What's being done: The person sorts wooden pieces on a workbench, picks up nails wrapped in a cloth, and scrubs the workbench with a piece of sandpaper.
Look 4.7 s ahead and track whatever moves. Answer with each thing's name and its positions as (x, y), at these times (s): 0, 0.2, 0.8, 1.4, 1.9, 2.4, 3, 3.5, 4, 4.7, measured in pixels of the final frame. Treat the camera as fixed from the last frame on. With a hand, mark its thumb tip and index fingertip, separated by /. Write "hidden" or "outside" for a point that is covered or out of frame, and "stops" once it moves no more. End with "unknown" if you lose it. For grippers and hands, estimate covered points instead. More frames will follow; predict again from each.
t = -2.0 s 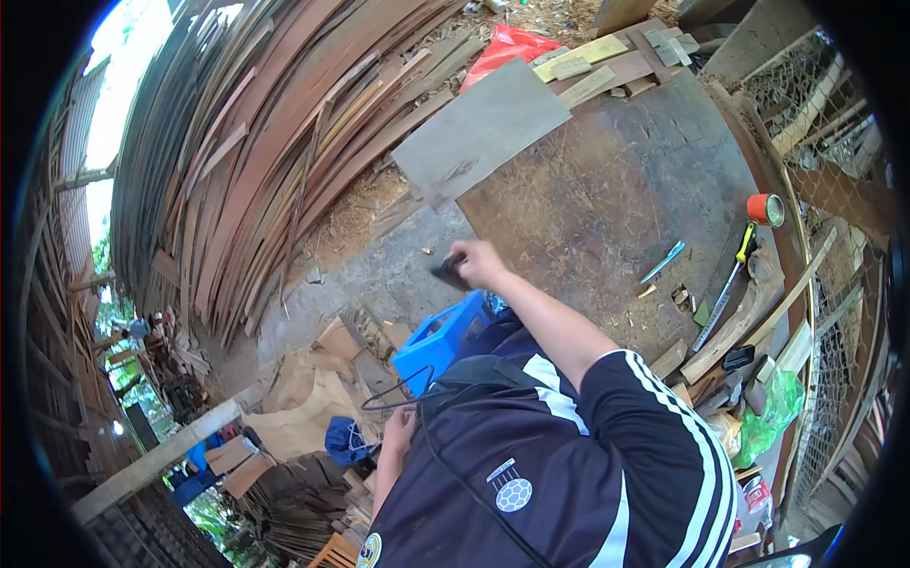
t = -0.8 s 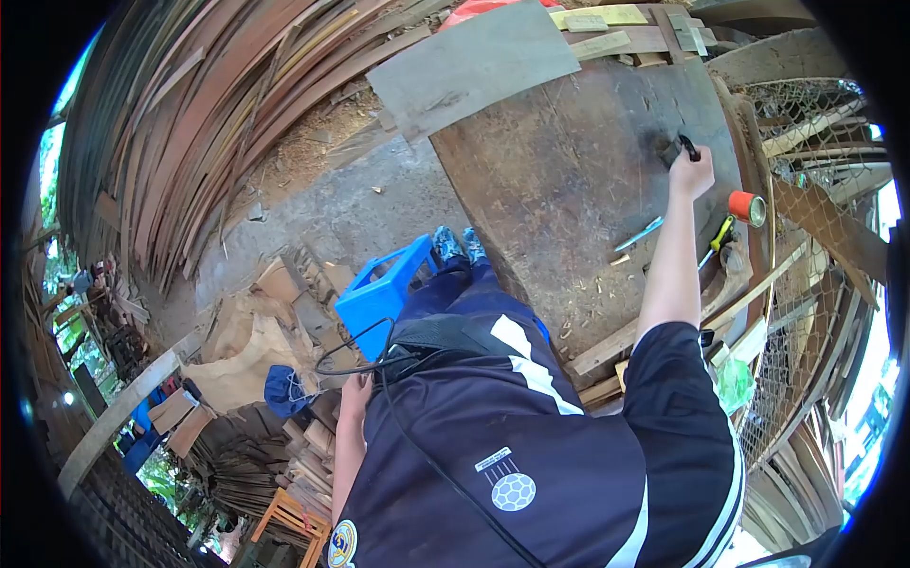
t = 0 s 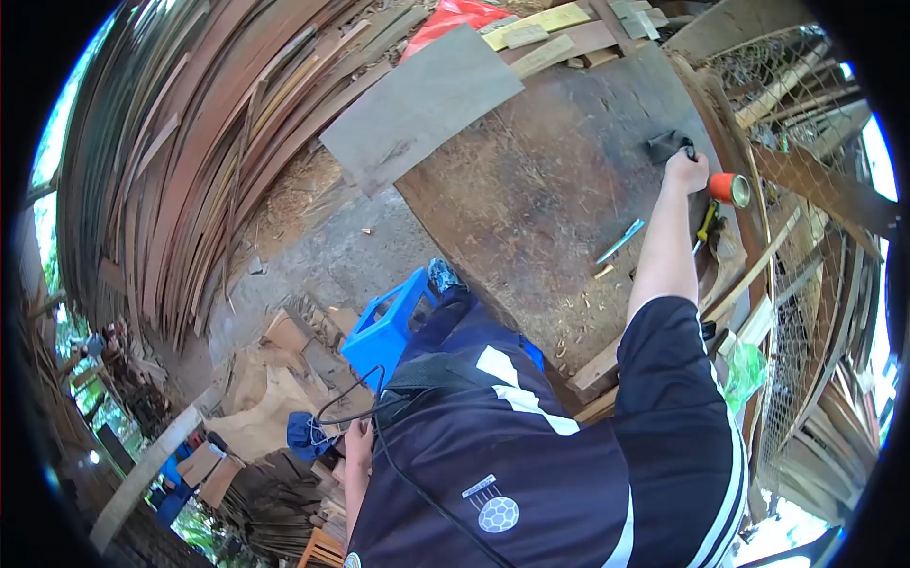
dark grey sandpaper cloth: (668, 146) (598, 97) (437, 190) (386, 207) (463, 299) (507, 389) (591, 406) (604, 393) (606, 392) (594, 390)
short flat wooden strip: (597, 366) (597, 366) (597, 366) (597, 366) (597, 366) (597, 366) (597, 366) (597, 366) (612, 366) (597, 347)
left hand: (369, 423)/(368, 415) (374, 437)/(372, 429) (375, 409)/(374, 405) (389, 421)/(386, 417) (366, 383)/(365, 380) (333, 313)/(332, 318) (351, 352)/(350, 355) (422, 308)/(419, 308) (596, 391)/(583, 366) (589, 370)/(572, 348)
right hand: (677, 144)/(678, 146) (624, 102)/(623, 95) (454, 184)/(454, 173) (399, 219)/(385, 212) (469, 294)/(463, 281) (517, 394)/(519, 374) (607, 403)/(612, 400) (601, 396)/(612, 393) (600, 398)/(611, 394) (594, 394)/(602, 390)

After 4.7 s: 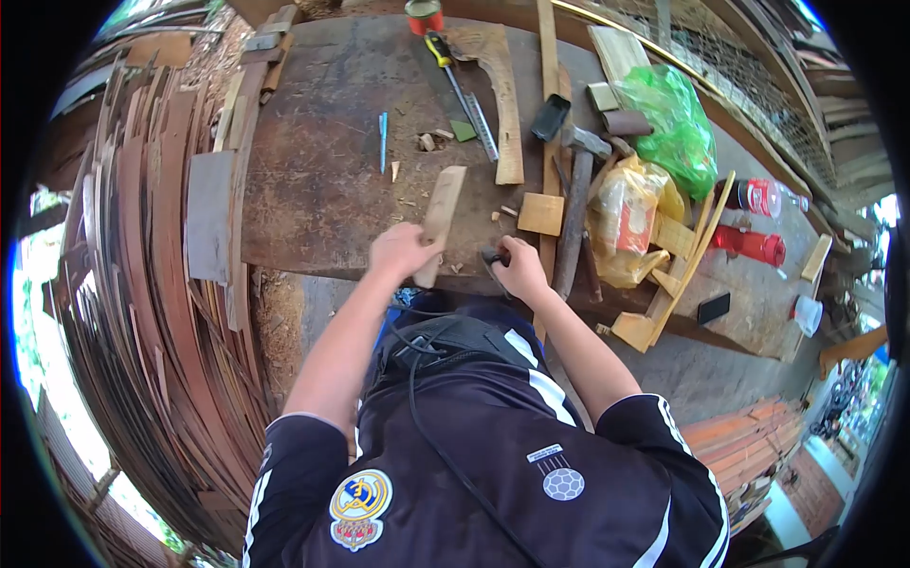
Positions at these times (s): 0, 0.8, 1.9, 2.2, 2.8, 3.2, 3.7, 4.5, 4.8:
dark grey sandpaper cloth: (493, 258) (509, 242) (478, 232) (456, 246) (502, 279) (407, 289) (399, 273) (469, 218) (472, 212)
short flat wooden strip: (439, 223) (357, 417) (361, 417) (352, 396) (331, 380) (315, 368) (324, 395) (360, 376) (369, 388)
left hand: (443, 246)/(418, 245) (372, 430)/(375, 446) (370, 434)/(371, 442) (358, 415)/(357, 421) (331, 394)/(332, 399) (312, 384)/(311, 389) (329, 413)/(333, 424) (368, 395)/(372, 405) (374, 407)/(378, 418)
right hand: (498, 262)/(501, 252) (517, 248)/(518, 238) (483, 223)/(497, 210) (466, 241)/(467, 226) (517, 276)/(521, 266) (429, 286)/(423, 272) (417, 264)/(406, 253) (466, 215)/(486, 196) (471, 213)/(483, 194)

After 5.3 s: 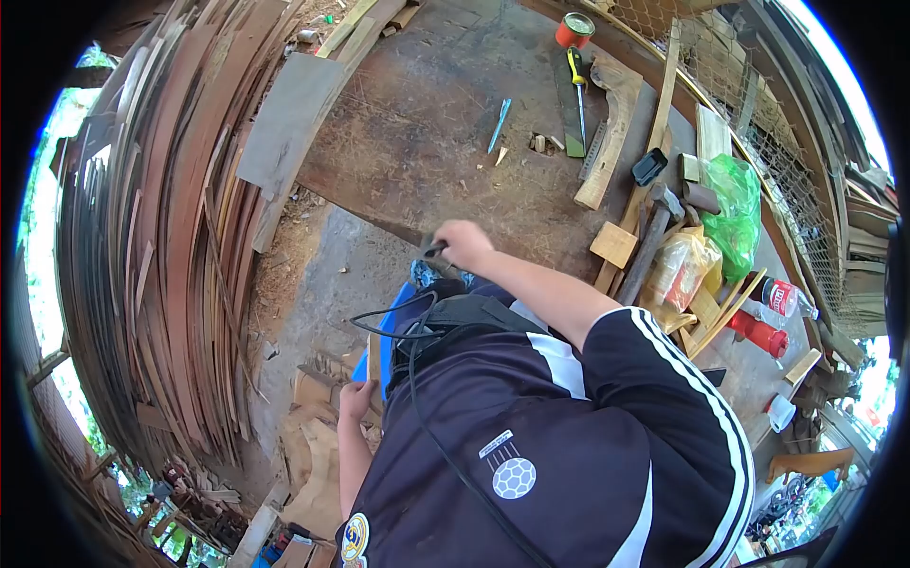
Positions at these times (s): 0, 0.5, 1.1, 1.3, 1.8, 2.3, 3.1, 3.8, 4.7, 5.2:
dark grey sandpaper cloth: (434, 248) (559, 190) (504, 203) (476, 238) (574, 125) (569, 141) (627, 180) (630, 186) (514, 172) (531, 143)
short flat wooden strip: (374, 358) (385, 357) (380, 341) (380, 348) (386, 355) (390, 358) (382, 344) (385, 341) (384, 351) (391, 352)
steel ruler: (593, 151) (593, 151) (593, 151) (593, 151) (593, 151) (585, 166) (618, 207) (599, 208) stops
yellow-handled screwdriver: (577, 80) (577, 80) (577, 80) (577, 80) (577, 80) (573, 82) (649, 120) hidden (665, 223) (665, 223)
dark flat metal blade: (570, 114) (570, 114) (570, 114) (570, 114) (570, 114) (562, 103) (637, 122) (692, 199) (670, 201) (670, 201)
left hand: (373, 380)/(370, 390) (386, 379)/(384, 388) (380, 363)/(377, 375) (380, 370)/(376, 381) (386, 377)/(382, 388) (391, 379)/(390, 390) (381, 362)/(379, 379) (383, 357)/(377, 371) (383, 374)/(378, 383) (392, 374)/(389, 386)
right hand: (445, 250)/(437, 243) (561, 193)/(558, 181) (512, 212)/(512, 204) (485, 235)/(479, 225) (571, 123)/(582, 120) (564, 134)/(581, 137) (629, 159)/(627, 163) (633, 179)/(649, 161) (522, 174)/(522, 166) (538, 142)/(539, 133)

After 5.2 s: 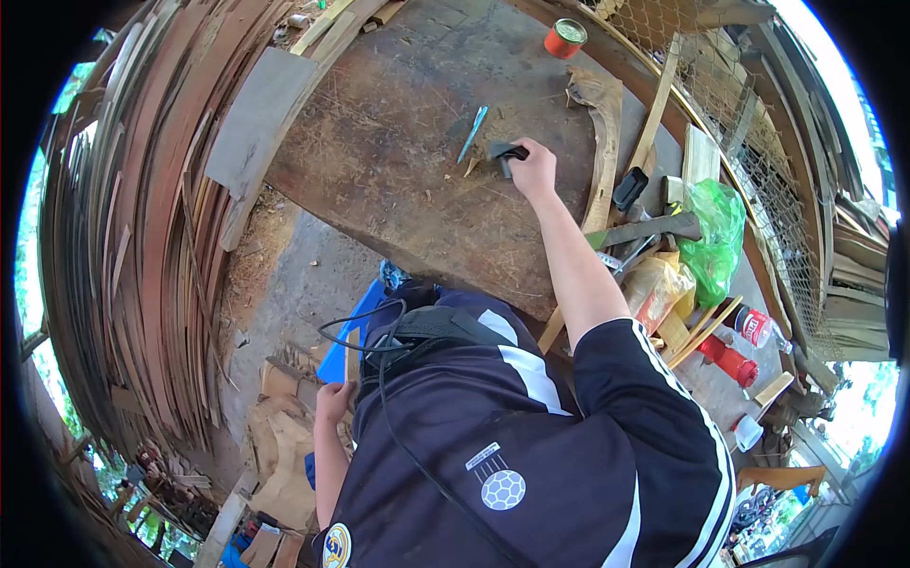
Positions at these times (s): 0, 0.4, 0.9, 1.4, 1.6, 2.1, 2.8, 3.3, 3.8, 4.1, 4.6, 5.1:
dark grey sandpaper cloth: (505, 155) (577, 149) (418, 214) (419, 231) (378, 260) (572, 133) (398, 256) (492, 174) (492, 163) (492, 163) (451, 175) (451, 190)
right hand: (510, 156)/(513, 146) (576, 149)/(580, 144) (425, 216)/(424, 203) (418, 239)/(422, 224) (379, 263)/(374, 248) (570, 134)/(579, 130) (406, 252)/(397, 244) (494, 145)/(493, 138) (505, 123)/(506, 121) (520, 142)/(523, 141) (484, 180)/(485, 173) (481, 182)/(482, 178)

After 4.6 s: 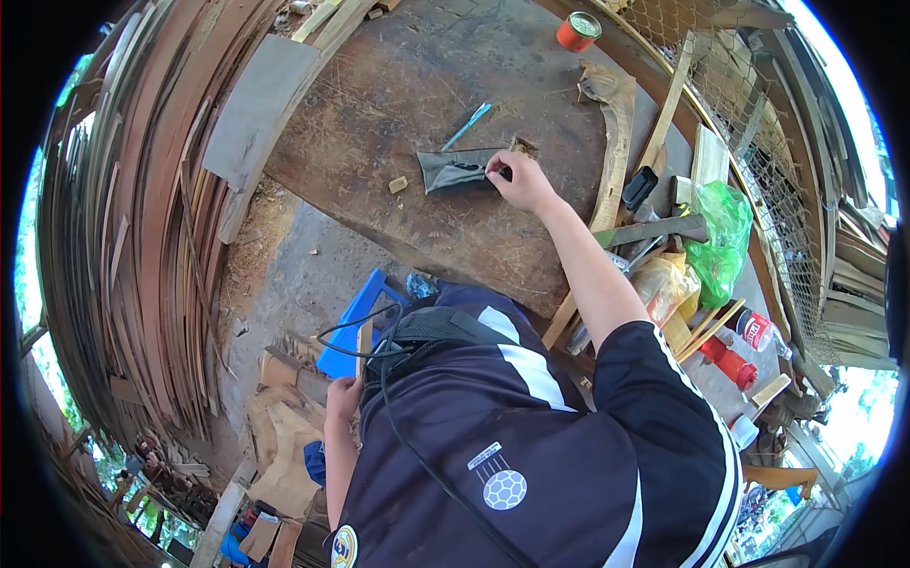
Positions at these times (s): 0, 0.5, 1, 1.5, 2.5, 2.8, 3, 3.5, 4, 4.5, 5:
dark grey sandpaper cloth: (458, 169) (457, 184) (459, 184) (463, 185) (469, 199) (505, 208) (506, 209) (497, 200) (499, 210) (517, 214) (569, 164)
left hand: (359, 379)/(357, 385) (359, 378)/(357, 383) (360, 378)/(358, 385) (360, 379)/(357, 383) (357, 372)/(356, 382) (358, 371)/(357, 380) (358, 370)/(356, 379) (358, 369)/(356, 378) (354, 364)/(352, 373) stops
right hand: (492, 175)/(493, 168) (490, 178)/(491, 173) (491, 193)/(491, 184) (492, 165)/(490, 152) (496, 209)/(501, 198) (516, 227)/(526, 215) (515, 224)/(526, 197) (515, 231)/(514, 187) (527, 235)/(512, 205) (529, 236)/(531, 215) (575, 173)/(580, 164)

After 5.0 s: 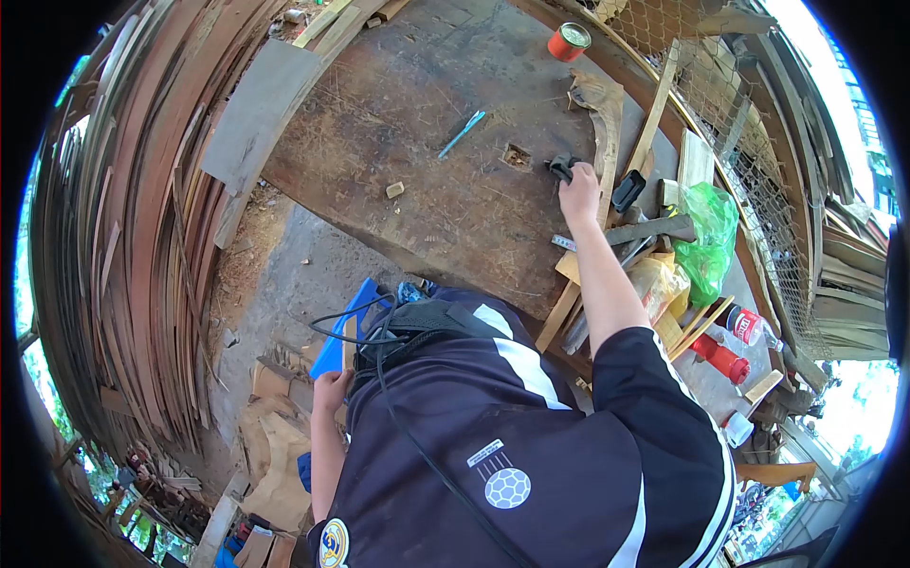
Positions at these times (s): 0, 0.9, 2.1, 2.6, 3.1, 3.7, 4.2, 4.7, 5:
dark grey sandpaper cloth: (560, 169) (546, 115) (390, 181) (499, 164) (632, 187) (607, 103) (588, 106) (527, 91) (378, 206)
short flat wooden strip: (348, 345) (356, 360) (353, 359) (346, 344) (349, 346) (363, 354) (364, 366) stops
light blue pen: (462, 133) (462, 133) (381, 167) (498, 146) hidden hidden hidden hidden hidden
curved wooden piece: (607, 139) (607, 139) (607, 139) (607, 139) (607, 139) (599, 159) (620, 140) (604, 119) (604, 119)
left hand: (348, 369)/(344, 380) (354, 386)/(352, 396) (353, 386)/(351, 391) (342, 368)/(339, 379) (345, 370)/(341, 380) (359, 387)/(354, 390) (365, 391)/(364, 401) stops
right hand: (566, 177)/(571, 168) (550, 127)/(555, 110) (407, 183)/(399, 177) (503, 178)/(505, 170) (631, 194)/(641, 192) (620, 114)/(619, 102) (587, 108)/(601, 104) (535, 100)/(536, 99) (394, 217)/(390, 209)

